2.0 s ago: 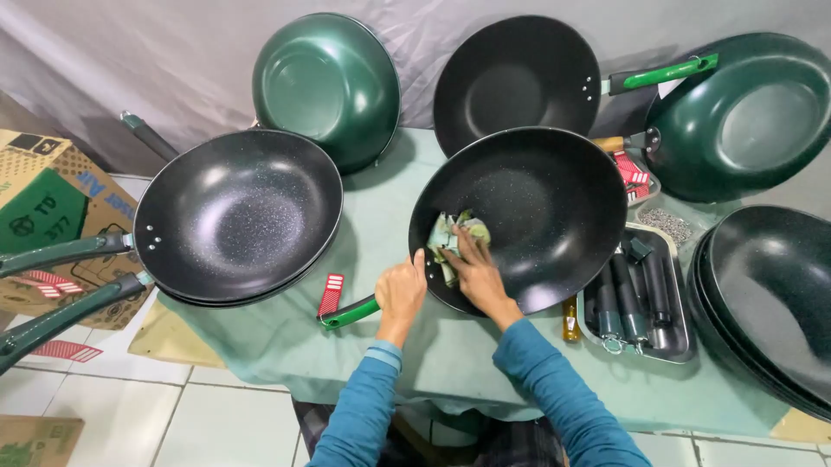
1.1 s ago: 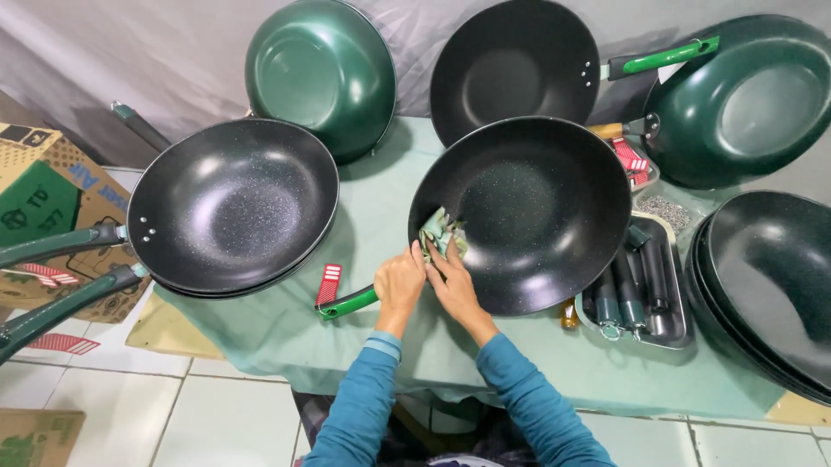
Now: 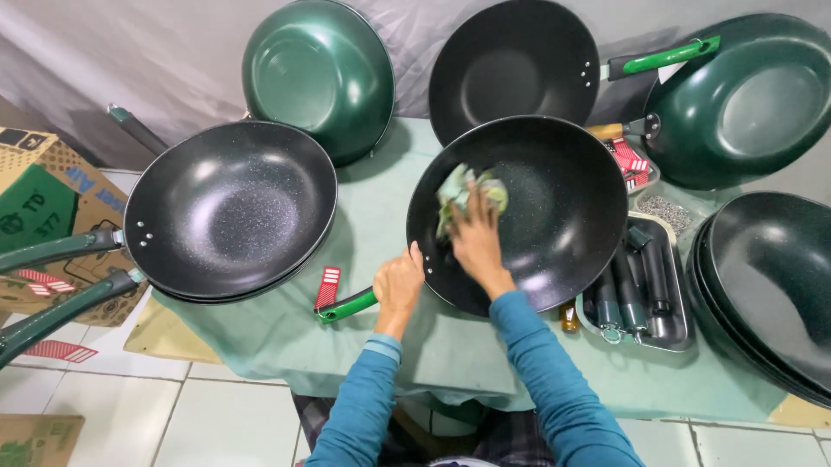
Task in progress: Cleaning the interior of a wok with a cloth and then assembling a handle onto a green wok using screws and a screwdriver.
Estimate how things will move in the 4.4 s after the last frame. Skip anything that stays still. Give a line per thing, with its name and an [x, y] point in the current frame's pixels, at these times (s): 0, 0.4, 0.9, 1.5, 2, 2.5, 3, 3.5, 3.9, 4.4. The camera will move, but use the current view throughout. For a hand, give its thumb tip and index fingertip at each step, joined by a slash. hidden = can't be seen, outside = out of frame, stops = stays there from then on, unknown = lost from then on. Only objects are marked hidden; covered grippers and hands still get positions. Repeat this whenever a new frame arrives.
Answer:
green patterned cloth: [470, 196] [481, 211] [471, 252] [470, 247] [499, 245] [453, 221] [522, 172] [531, 250] [534, 141] [549, 113]
left hand: [415, 247]/[409, 265] [416, 248]/[409, 266] [416, 248]/[411, 263] [421, 201]/[420, 180] [420, 203]/[421, 183] [418, 202]/[419, 181] [422, 204]/[421, 184] stops
right hand: [445, 224]/[450, 202] [458, 232]/[465, 211] [445, 278]/[451, 258] [445, 271]/[449, 252] [484, 264]/[488, 243] [439, 251]/[432, 227] [504, 194]/[509, 170] [520, 277]/[515, 263] [526, 166]/[518, 155] [539, 141]/[537, 139]

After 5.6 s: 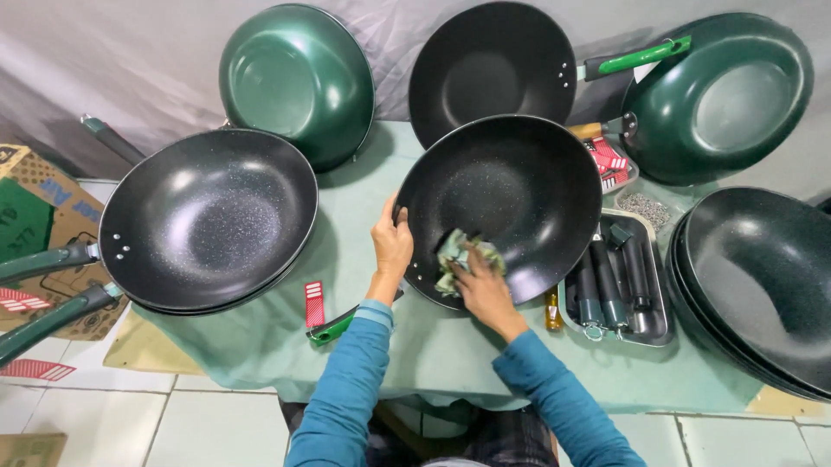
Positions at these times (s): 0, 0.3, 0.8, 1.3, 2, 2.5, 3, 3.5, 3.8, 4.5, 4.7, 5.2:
green patterned cloth: [467, 259] [490, 271] [506, 267] [464, 272] [422, 241] [428, 226] [423, 228] [460, 190] [488, 210] [535, 233] [566, 165] [512, 113]
right hand: [458, 281]/[450, 262] [473, 288]/[476, 273] [488, 282]/[491, 269] [447, 286]/[449, 270] [407, 268]/[405, 245] [411, 256]/[406, 231] [413, 261]/[400, 235] [444, 216]/[441, 196] [472, 230]/[470, 212] [525, 259]/[514, 238] [545, 189]/[540, 175] [499, 146]/[500, 148]

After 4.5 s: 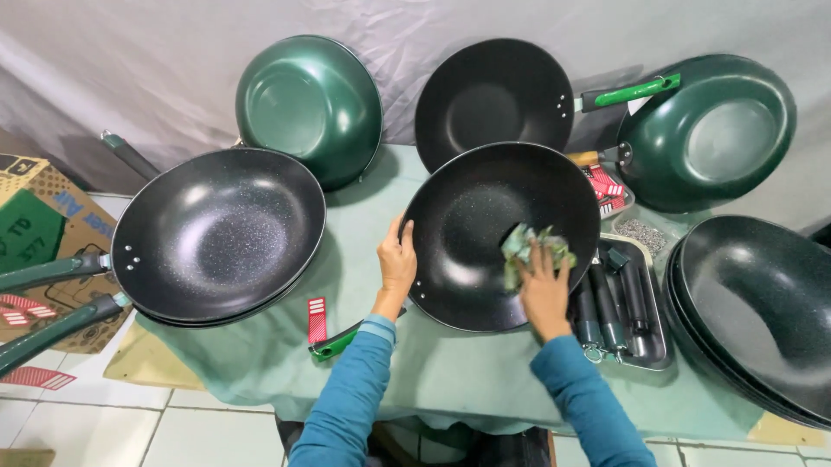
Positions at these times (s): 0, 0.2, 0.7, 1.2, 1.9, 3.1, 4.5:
black wok with bright green handle: [499, 236] [500, 238] [499, 238] [491, 234] [489, 232] [425, 233] [238, 197]
green patterned cloth: [536, 253] [565, 188] [515, 138] [570, 233] [503, 279] [530, 311] [525, 313]
left hand: [407, 221]/[409, 211] [409, 222]/[410, 211] [408, 223]/[409, 212] [400, 224]/[401, 214] [420, 282]/[401, 278] [373, 327]/[363, 337] [164, 286]/[162, 312]
right hand: [525, 279]/[515, 258] [545, 211]/[541, 197] [502, 169]/[503, 171] [550, 254]/[549, 249] [499, 299]/[488, 279] [545, 318]/[530, 308] [358, 238]/[357, 222]

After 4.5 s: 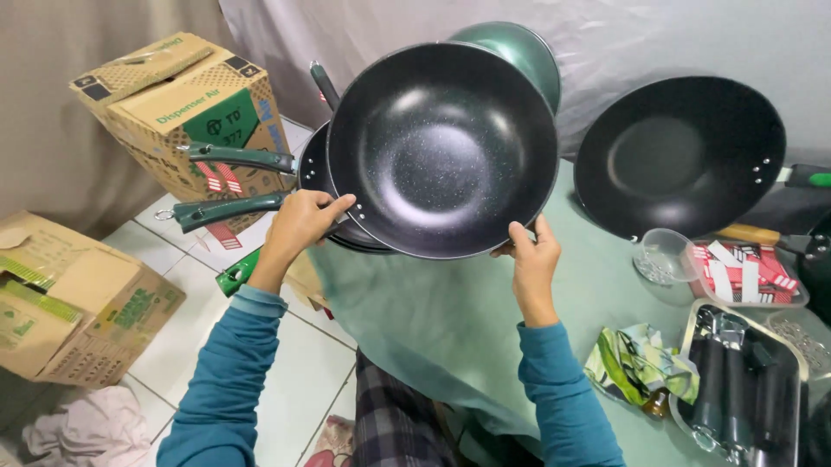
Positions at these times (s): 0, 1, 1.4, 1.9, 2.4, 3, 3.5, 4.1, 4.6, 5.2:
black wok with bright green handle: [441, 150] [387, 173] stops
green wok without handle: outside outside outside outside outside outside outside outside outside [699, 285]
left hand: [351, 202]/[338, 222] [311, 192]/[293, 201] [314, 194]/[291, 199] [443, 204]/[434, 205] [625, 328]/[613, 326] [767, 387]/[753, 396] outside outside [708, 316]/[703, 309] [555, 298]/[548, 289]
right hand: [513, 224]/[516, 210] [447, 221]/[464, 213] [448, 220]/[474, 212] [527, 266]/[537, 257] [671, 352]/[677, 342] outside outside outside [747, 386]/[731, 374] [596, 352]/[581, 339]

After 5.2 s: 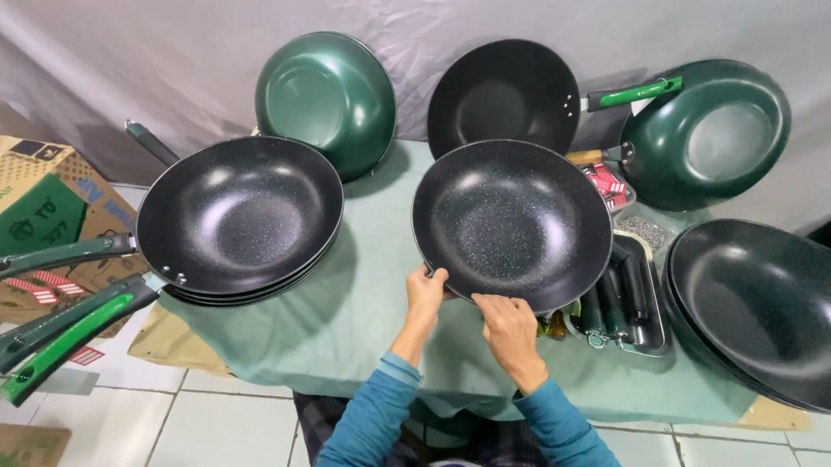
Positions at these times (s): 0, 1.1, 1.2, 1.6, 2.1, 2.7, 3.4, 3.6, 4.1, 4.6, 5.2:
green wok without handle: [512, 226] [476, 241] [476, 241] [484, 247] [496, 234] [444, 237] [447, 251] [452, 242] [464, 242] [476, 235] [480, 235]
left hand: [445, 271]/[439, 265] [439, 297]/[429, 295] [447, 280]/[412, 279] [467, 324]/[458, 316] [470, 290]/[466, 306] [404, 271]/[421, 271] [406, 289]/[431, 277] [412, 275]/[442, 265] [439, 288]/[459, 286] [450, 285]/[459, 289] [446, 283]/[455, 287]
right hand: [489, 306]/[474, 299] [480, 325]/[470, 323] [484, 322]/[474, 321] [498, 321]/[490, 319] [510, 284]/[553, 237] [472, 301]/[502, 260] [490, 293]/[514, 259] [498, 288]/[525, 258] [528, 290]/[551, 282] [538, 277]/[556, 267] [584, 299]/[600, 283]

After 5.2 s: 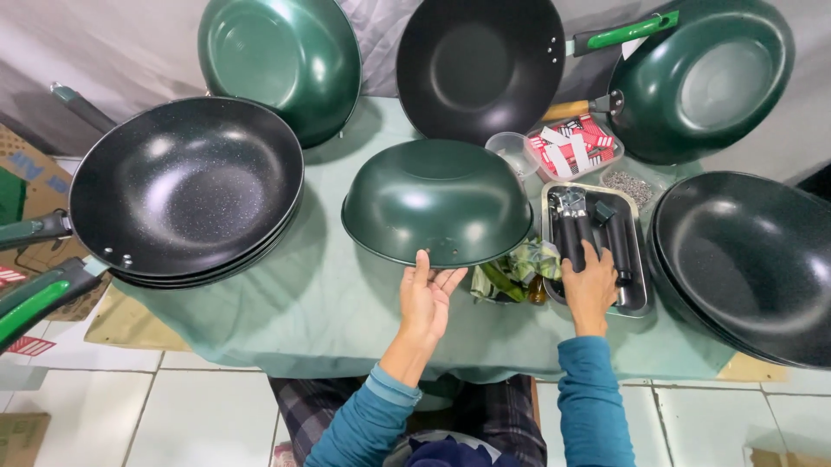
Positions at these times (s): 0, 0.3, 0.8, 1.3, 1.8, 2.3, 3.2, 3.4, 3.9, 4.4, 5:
green wok without handle: [438, 204] [437, 203] [437, 202] [436, 202] [437, 204] [435, 203] [432, 202] [433, 202] [434, 204] [432, 194] [432, 183]
dark handle with metal bracket: hidden hidden hidden [563, 235] [563, 235] [563, 244] [592, 241] [596, 246] [593, 247] [614, 255] [466, 297]
left hand: [418, 253]/[428, 256] [418, 253]/[428, 254] [417, 251]/[427, 256] [416, 252]/[426, 258] [418, 252]/[426, 257] [416, 252]/[425, 258] [413, 250]/[424, 256] [414, 250]/[425, 257] [416, 252]/[426, 256] [419, 236]/[426, 240] [424, 214]/[436, 226]
right hand: [566, 261]/[583, 244] [579, 258]/[592, 246] [578, 262]/[597, 244] [600, 249]/[615, 243] [578, 263]/[579, 246] [556, 252]/[564, 236] [611, 247]/[594, 224] [618, 254]/[601, 229] [614, 248]/[614, 241] [621, 281]/[639, 275] [463, 343]/[469, 330]

